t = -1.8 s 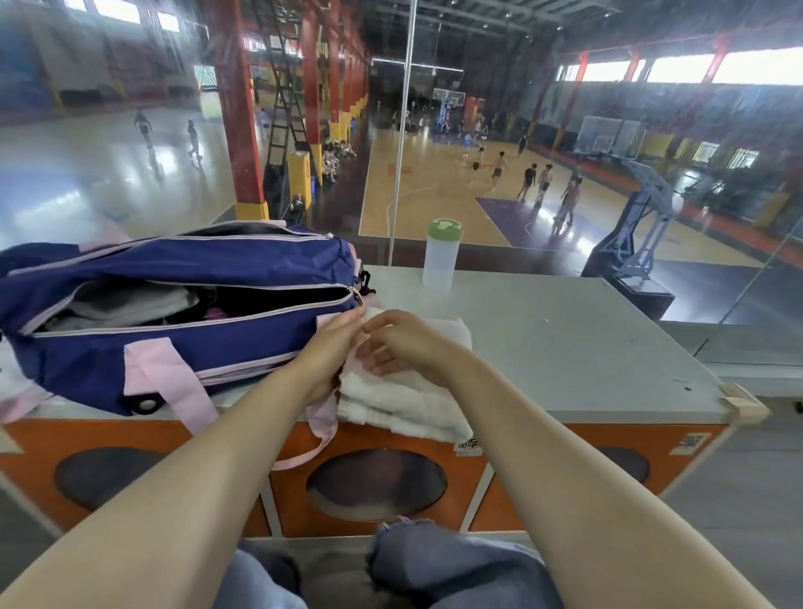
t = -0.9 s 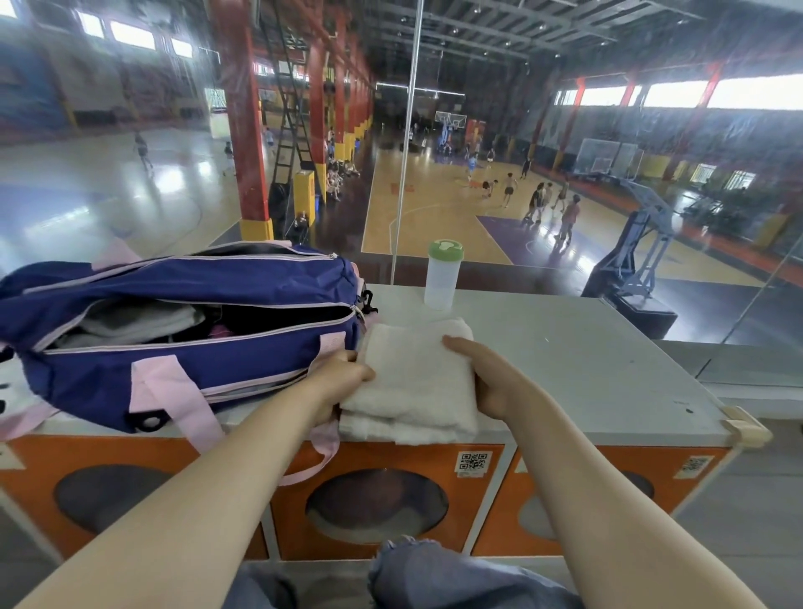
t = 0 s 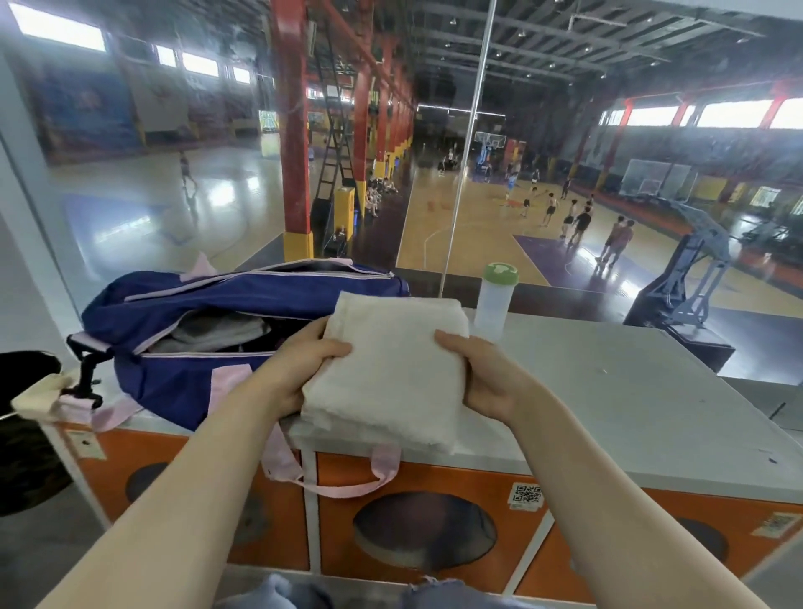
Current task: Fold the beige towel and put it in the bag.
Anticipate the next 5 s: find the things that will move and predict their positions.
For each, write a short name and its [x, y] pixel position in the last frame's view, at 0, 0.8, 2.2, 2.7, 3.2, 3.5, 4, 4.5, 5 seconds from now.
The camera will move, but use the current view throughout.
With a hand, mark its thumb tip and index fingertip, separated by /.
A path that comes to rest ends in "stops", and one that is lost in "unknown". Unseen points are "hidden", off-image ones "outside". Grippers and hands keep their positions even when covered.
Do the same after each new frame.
beige folded towel: [389, 369] [363, 403] [302, 337] [309, 343] [293, 331] [301, 332] [304, 335] [305, 322] [424, 368]
navy duffel bag with pink straps: [245, 337] [251, 340] [260, 336] [263, 332] [260, 335] [262, 338] [262, 340] [263, 337] [271, 337]
left hand: [355, 347]/[358, 319] [298, 255]/[310, 254] [288, 231]/[301, 236] [291, 215]/[309, 232] [279, 220]/[300, 229] [280, 224]/[300, 235] [283, 226]/[303, 238] [285, 280]/[295, 285] [243, 353]/[231, 308]
right hand: [432, 336]/[422, 332] [385, 349]/[377, 336] [265, 297]/[266, 295] [264, 316]/[259, 309] [268, 274]/[269, 258] [270, 294]/[289, 300] [278, 299]/[301, 311] [311, 339]/[316, 336] [375, 353]/[395, 361]

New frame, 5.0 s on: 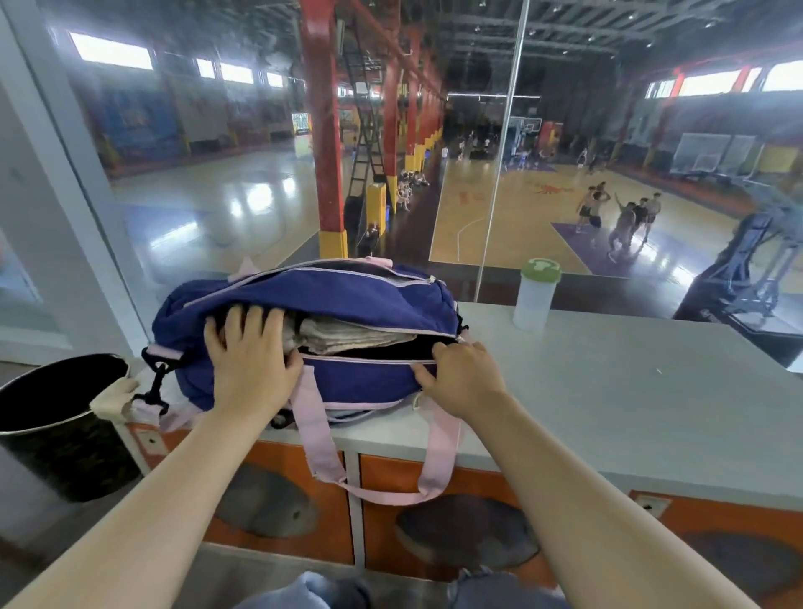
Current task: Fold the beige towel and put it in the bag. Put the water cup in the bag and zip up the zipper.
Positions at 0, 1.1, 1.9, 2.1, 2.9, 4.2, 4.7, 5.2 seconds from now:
navy duffel bag with pink straps: [314, 342] [446, 360] [448, 363] [450, 362] [443, 369] [449, 361] [442, 358] [440, 354]
clear water cup with green lid: [536, 295] [586, 287] [572, 282] [579, 267] [431, 295] [396, 300] [407, 288] [417, 277]
left hand: [289, 359]/[277, 316] [437, 303]/[435, 288] [442, 321]/[447, 317] [420, 323]/[426, 317] [376, 284]/[379, 270] [395, 308]/[373, 252] [363, 300]/[383, 246] [406, 318]/[405, 296]
right hand: [416, 358]/[436, 365] [586, 269]/[598, 255] [556, 278]/[575, 264] [564, 265]/[587, 241] [427, 307]/[446, 265] [396, 315]/[385, 275] [385, 296]/[371, 263] [401, 288]/[424, 257]

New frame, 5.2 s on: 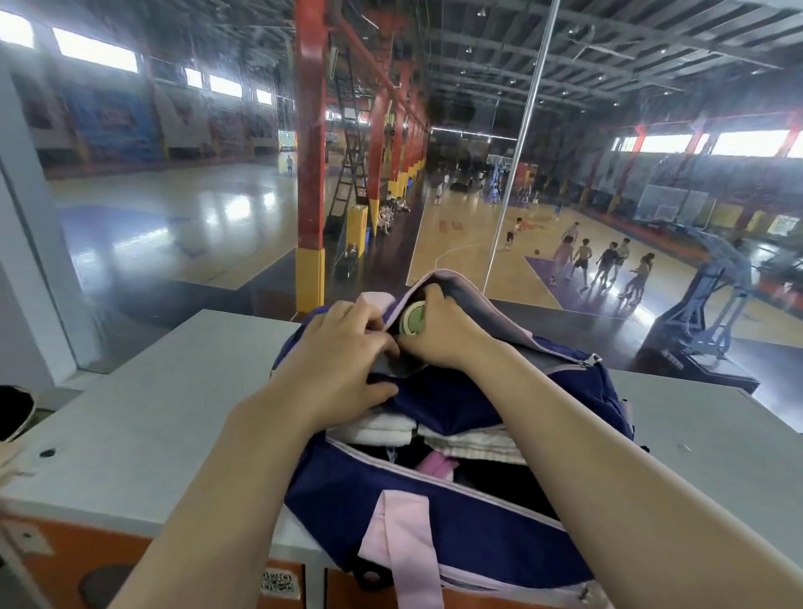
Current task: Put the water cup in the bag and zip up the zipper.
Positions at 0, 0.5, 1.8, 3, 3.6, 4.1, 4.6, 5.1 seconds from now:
navy duffel bag with pink straps: [445, 433] [448, 431] [452, 438] [452, 433] [449, 427] [442, 427] [429, 431] [434, 432]
clear water cup with green lid: [413, 320] [403, 325] [400, 333] [431, 339] stops
left hand: [403, 382]/[401, 350] [390, 365]/[398, 373] [370, 333]/[398, 313] [567, 466]/[542, 465] [509, 383]/[523, 336] [561, 401]/[554, 392] [559, 435]/[575, 433] [581, 422]/[562, 411]
right hand: [393, 335]/[422, 297] [389, 336]/[406, 301] [390, 346]/[413, 317] [590, 445]/[571, 418] [595, 385]/[585, 401] [602, 380]/[576, 369] [594, 418]/[602, 437] [600, 437]/[600, 447]

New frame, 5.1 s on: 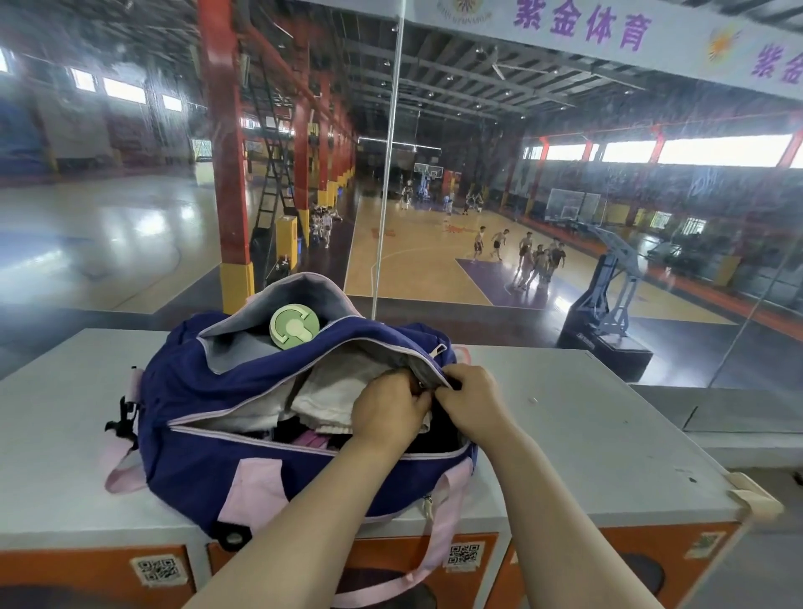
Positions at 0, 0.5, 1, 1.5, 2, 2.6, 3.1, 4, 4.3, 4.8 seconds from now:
left hand: [428, 383]/[417, 377] [420, 382]/[418, 380] [407, 376]/[402, 378] [375, 370]/[372, 374] [339, 365]/[339, 361] [212, 405]/[235, 389] [235, 399]/[236, 387] [449, 403]/[461, 395] [479, 424]/[486, 407] [477, 421]/[467, 413]
right hand: [442, 393]/[435, 399] [429, 393]/[433, 393] [419, 379]/[435, 393] [420, 371]/[428, 381] [370, 362]/[378, 360] [420, 343]/[418, 339] [419, 353]/[416, 344] [484, 426]/[481, 414] [483, 422]/[485, 432] [494, 439]/[457, 425]

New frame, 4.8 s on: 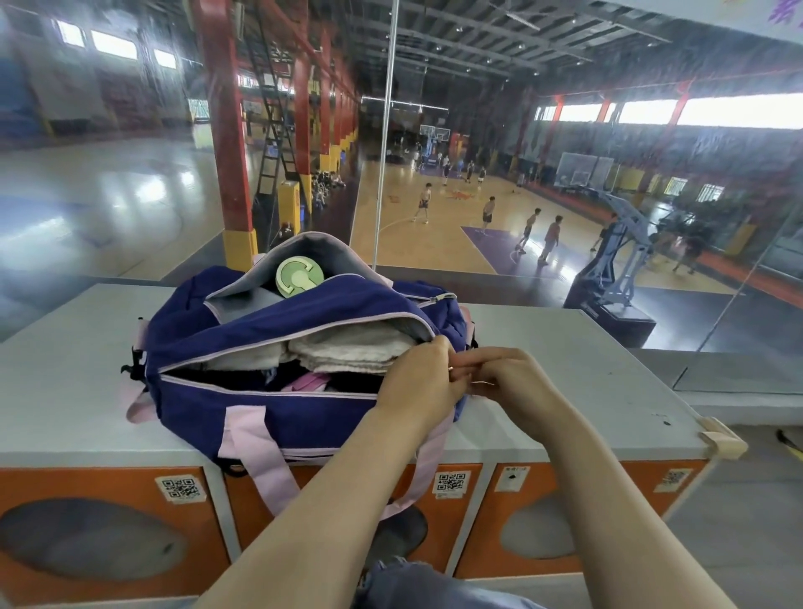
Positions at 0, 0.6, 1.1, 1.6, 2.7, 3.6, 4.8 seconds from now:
left hand: [464, 362]/[455, 355] [443, 352]/[451, 353] [351, 334]/[353, 332] [283, 339]/[278, 333] [311, 295]/[319, 277] [425, 300]/[428, 294] [274, 294]/[287, 291]
right hand: [480, 378]/[445, 366] [455, 348]/[450, 362] [483, 345]/[472, 364] [336, 342]/[336, 344] [448, 315]/[446, 289] [435, 293]/[428, 284] [444, 297]/[445, 296]

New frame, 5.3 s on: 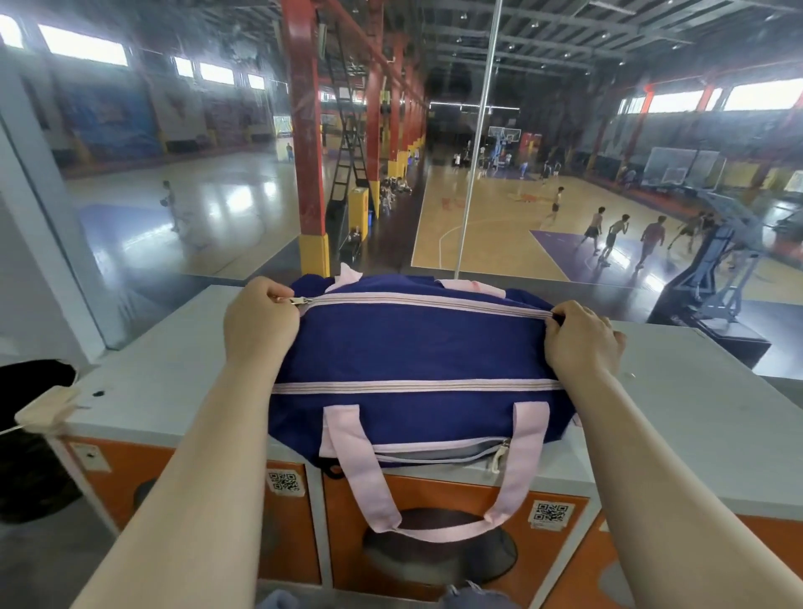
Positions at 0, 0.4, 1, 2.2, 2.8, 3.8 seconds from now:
navy duffel bag with pink straps: [417, 370] [410, 372] [408, 371] [404, 376] [400, 373] [413, 369]
left hand: [281, 302]/[285, 291] [242, 326]/[249, 307] [248, 320]/[252, 301] [507, 445]/[481, 432] [487, 431]/[481, 434] [345, 440]/[322, 427]
right hand: [558, 316]/[556, 314] [561, 318]/[558, 316] [560, 328]/[556, 308] [516, 425]/[545, 419] [526, 415]/[541, 428] [529, 410]/[540, 423]

